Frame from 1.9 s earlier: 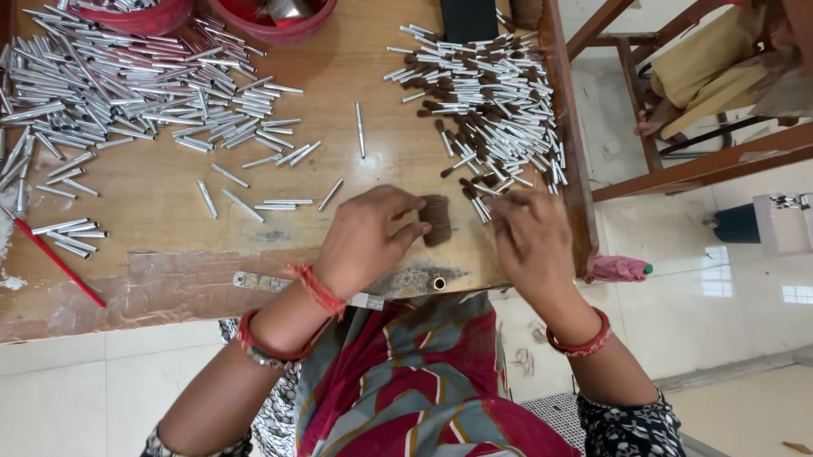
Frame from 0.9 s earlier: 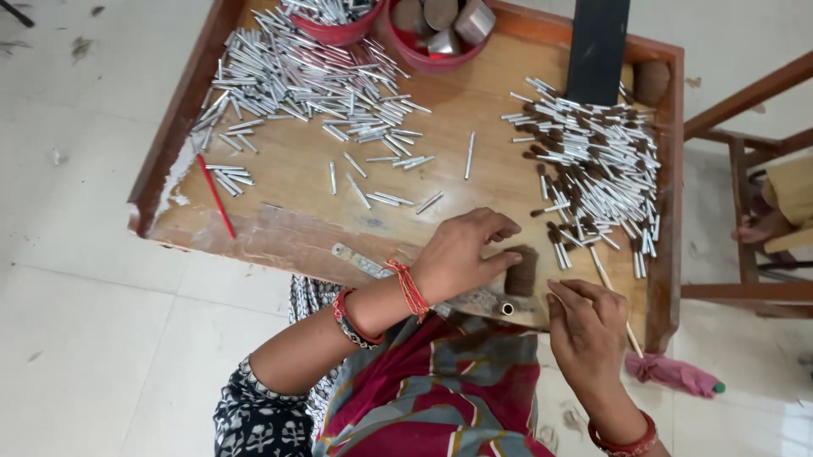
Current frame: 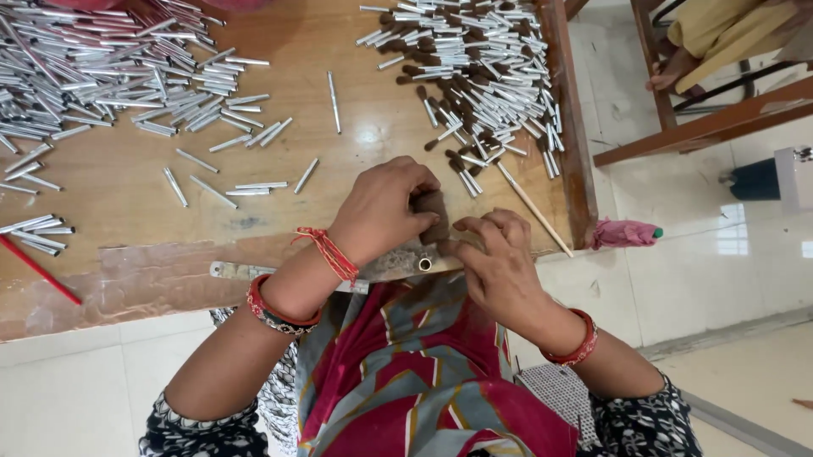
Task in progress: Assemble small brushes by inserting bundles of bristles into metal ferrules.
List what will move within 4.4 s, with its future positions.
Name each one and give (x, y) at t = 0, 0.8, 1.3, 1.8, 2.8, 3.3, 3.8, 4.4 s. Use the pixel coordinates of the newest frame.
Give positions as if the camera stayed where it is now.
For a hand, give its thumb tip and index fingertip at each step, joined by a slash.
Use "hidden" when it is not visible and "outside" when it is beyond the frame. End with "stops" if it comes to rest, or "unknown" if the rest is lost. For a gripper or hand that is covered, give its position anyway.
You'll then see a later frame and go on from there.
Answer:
small tuft of brown bristles: hidden hidden hidden (449, 267) (432, 302) (434, 306) (440, 275) (432, 264)
left hand: (431, 222)/(429, 190) (438, 236)/(436, 188) (431, 240)/(437, 194) (433, 229)/(436, 176) (426, 312)/(428, 291) (431, 313)/(429, 315) (424, 287)/(410, 257) (417, 281)/(425, 261)
right hand: (471, 262)/(446, 246) (469, 265)/(450, 245) (458, 265)/(447, 252) (461, 280)/(453, 265) (450, 305)/(446, 297) (446, 324)/(442, 303) (462, 275)/(458, 267) (441, 279)/(435, 257)

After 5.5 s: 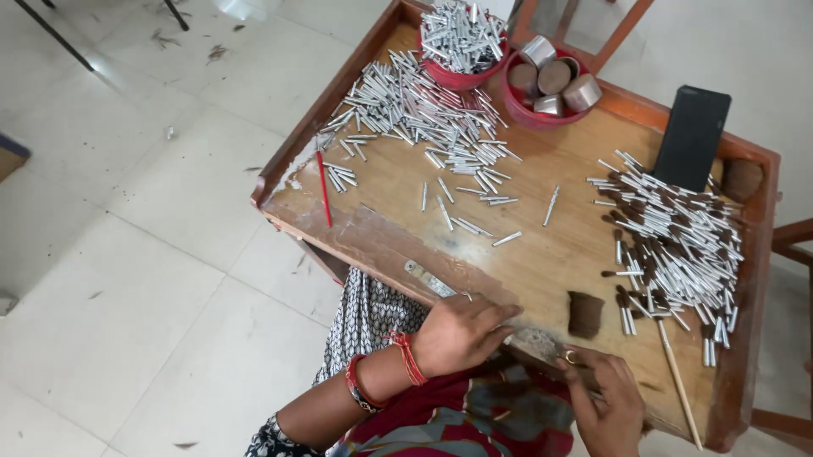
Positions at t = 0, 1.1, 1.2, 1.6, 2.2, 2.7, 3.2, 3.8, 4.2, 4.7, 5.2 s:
small tuft of brown bristles: (573, 357) (565, 353) (564, 352) (567, 358) (571, 368) (557, 384) (551, 382) (547, 394) (570, 389) stops
left hand: (508, 335)/(518, 308) (559, 367)/(554, 349) (557, 365)/(550, 348) (549, 364)/(547, 354) (561, 385)/(558, 373) (548, 385)/(551, 394) (533, 374)/(535, 377) (541, 396)/(545, 401) (500, 241)/(501, 238) (493, 206)/(490, 201) (470, 184)/(474, 183)
right hand: (562, 367)/(567, 350) (573, 373)/(577, 347) (571, 376)/(572, 347) (565, 362)/(568, 339) (589, 386)/(586, 377) (575, 396)/(569, 385) (570, 400)/(570, 386) (556, 411)/(559, 390) (587, 404)/(586, 384) (589, 405)/(592, 389) (591, 406)/(592, 389)

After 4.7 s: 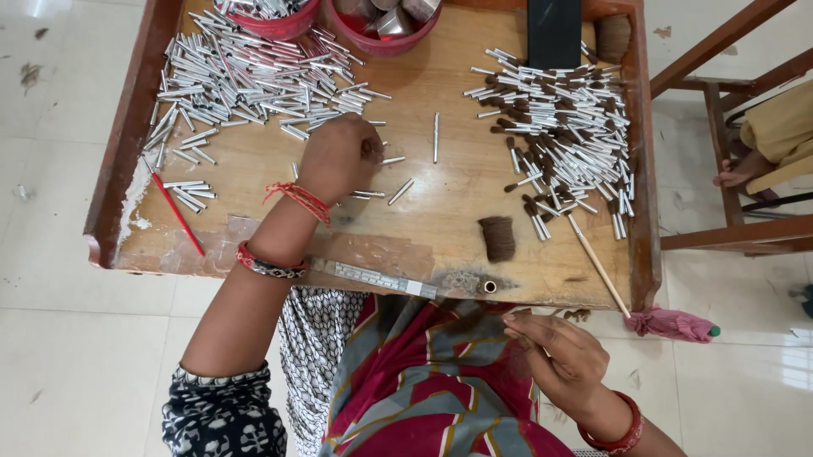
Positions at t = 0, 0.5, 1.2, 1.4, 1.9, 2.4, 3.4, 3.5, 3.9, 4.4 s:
small tuft of brown bristles: (500, 325) (500, 325) (491, 338) (489, 341) (484, 334) (489, 334) (493, 337) (492, 335) (493, 334) (485, 317)
silver metal ferrule: hidden hidden (479, 332) (479, 337) (474, 332) (476, 330) (476, 331) (474, 329) (477, 329) (462, 305)
left hand: (377, 160)/(370, 156) (347, 144)/(349, 141) (466, 323)/(465, 317) (467, 328)/(465, 322) (460, 324)/(460, 320) (460, 325)/(460, 319) (464, 331)/(459, 321) (461, 329)/(457, 319) (462, 332)/(458, 324) (464, 312)/(468, 298)
right hand: (518, 331)/(513, 318) (520, 331)/(514, 317) (506, 346)/(506, 336) (502, 346)/(501, 336) (494, 339)/(493, 326) (493, 342)/(485, 317) (491, 347)/(496, 320) (490, 351)/(501, 320) (480, 355)/(489, 320) (547, 285)/(559, 259)

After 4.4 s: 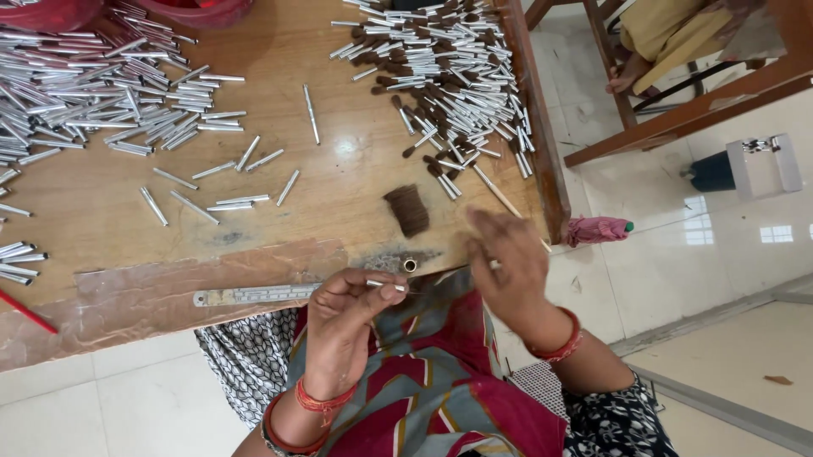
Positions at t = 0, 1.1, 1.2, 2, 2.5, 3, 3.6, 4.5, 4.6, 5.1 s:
thin wooden stick: (506, 203) (448, 297) (454, 287) (519, 212) stops
small tuft of brown bristles: (413, 291) (375, 266) (374, 258) (400, 270) (417, 279) (419, 278) (382, 298) (355, 296) (356, 297) hidden
silver metal ferrule: (386, 286) (396, 274) (394, 268) (411, 276) (417, 283) (417, 280) (395, 301) (368, 298) (368, 300) hidden
left hand: (389, 292)/(391, 276) (393, 283)/(387, 272) (390, 277)/(384, 266) (416, 293)/(407, 284) (418, 298)/(416, 283) (419, 302)/(413, 286) (348, 319)/(339, 303) (309, 320)/(316, 294) (316, 317)/(320, 293) (386, 224)/(377, 202)
right hand: (468, 238)/(472, 210) (444, 294)/(427, 280) (452, 284)/(436, 268) (422, 283)/(421, 274) (425, 278)/(430, 273) (426, 288)/(425, 275) (407, 306)/(397, 294) (395, 311)/(368, 297) (396, 313)/(369, 299) (475, 203)/(464, 183)

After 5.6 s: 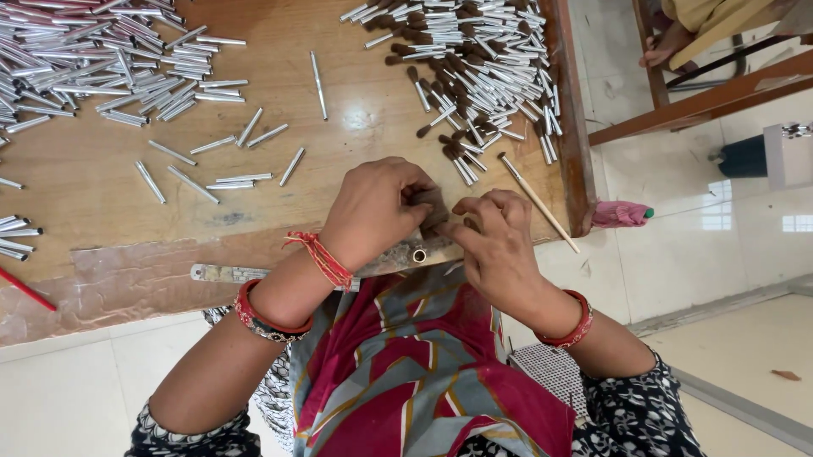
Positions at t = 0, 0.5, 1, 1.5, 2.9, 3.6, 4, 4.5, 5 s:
small tuft of brown bristles: hidden hidden (438, 250) (433, 254) (432, 255) (423, 256) (426, 264) (420, 253) (420, 252)
left hand: (422, 211)/(425, 190) (429, 224)/(433, 167) (421, 210)/(422, 156) (362, 237)/(340, 205) (416, 269)/(408, 243) (409, 270)/(411, 227) (411, 277)/(404, 226) (411, 277)/(399, 248) (423, 269)/(406, 245)
right hand: (472, 244)/(442, 229) (451, 248)/(449, 237) (457, 261)/(446, 249) (460, 271)/(439, 249) (444, 260)/(439, 248) (433, 281)/(428, 246) (431, 280)/(422, 251) (424, 263)/(414, 239) (434, 263)/(417, 239)

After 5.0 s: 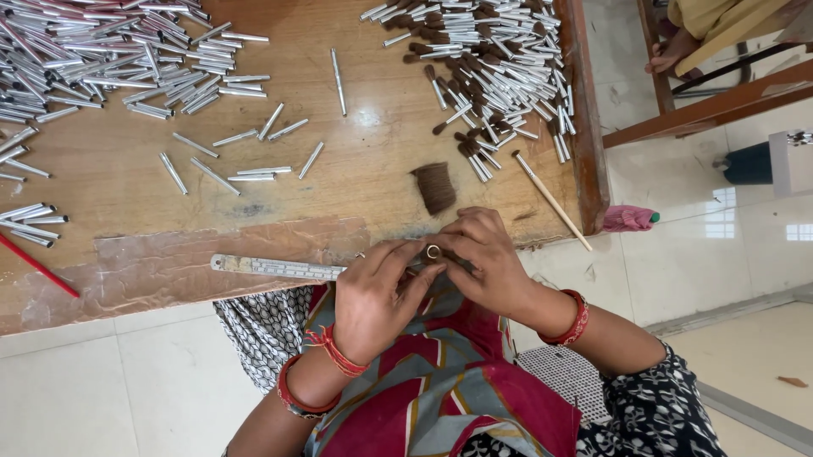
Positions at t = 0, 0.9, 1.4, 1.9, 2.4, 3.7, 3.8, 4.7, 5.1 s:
small tuft of brown bristles: (433, 251) (426, 249) (444, 291) (448, 289) (435, 302) (454, 286) (451, 286) (445, 305) (447, 291)
silver metal ferrule: hidden hidden hidden hidden hidden (305, 127) (377, 194) (437, 302) (435, 288)
left hand: (437, 268)/(421, 243) (428, 265)/(420, 251) (434, 296)/(446, 289) (428, 295)/(432, 294) (436, 306)/(436, 307) (303, 136)/(293, 121) (371, 208)/(367, 198) (423, 292)/(419, 287) (419, 285)/(414, 279)
right hand: (446, 264)/(431, 240) (434, 257)/(430, 243) (463, 296)/(456, 286) (473, 290)/(465, 278) (453, 314)/(442, 295) (483, 289)/(470, 279) (483, 286)/(468, 281) (450, 303)/(447, 291) (456, 295)/(445, 275)

